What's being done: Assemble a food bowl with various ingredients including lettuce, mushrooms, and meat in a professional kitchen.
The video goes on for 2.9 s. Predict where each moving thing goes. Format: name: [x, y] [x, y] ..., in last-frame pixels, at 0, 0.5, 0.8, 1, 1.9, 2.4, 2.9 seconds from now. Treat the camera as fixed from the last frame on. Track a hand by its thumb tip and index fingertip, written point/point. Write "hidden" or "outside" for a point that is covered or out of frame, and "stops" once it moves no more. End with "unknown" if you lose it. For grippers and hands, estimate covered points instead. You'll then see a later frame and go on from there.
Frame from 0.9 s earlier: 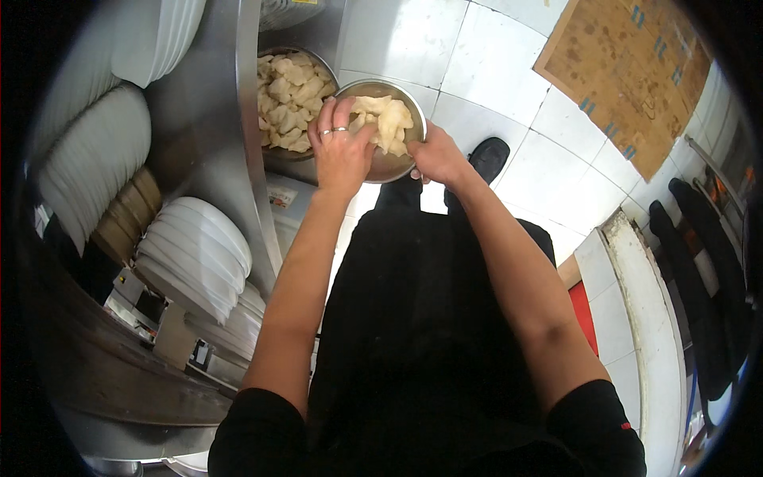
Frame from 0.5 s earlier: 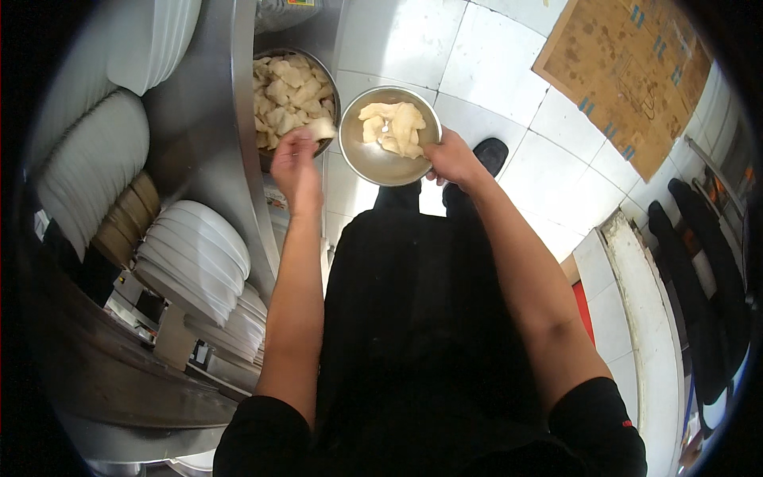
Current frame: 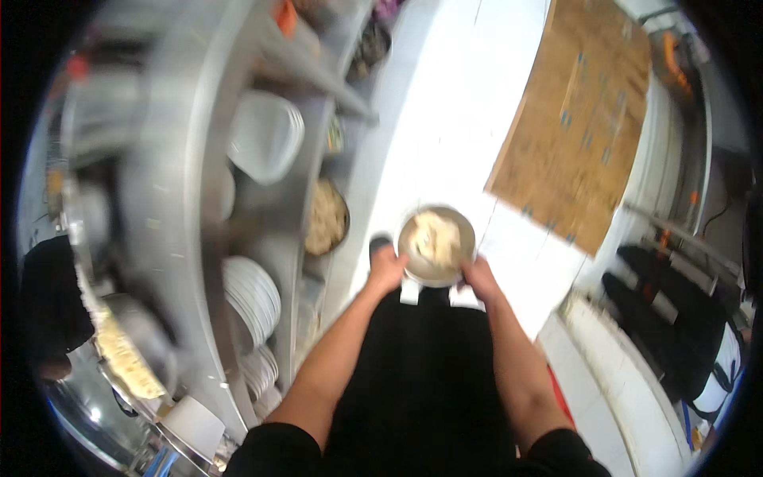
left hand: [405, 254]/[403, 254] outside unknown
right hand: [459, 259]/[455, 259] [573, 354]/[581, 341] [554, 385]/[559, 375] [563, 368]/[563, 361] [266, 466]/[260, 457] [166, 436]/[160, 422] [154, 408]/[146, 404]

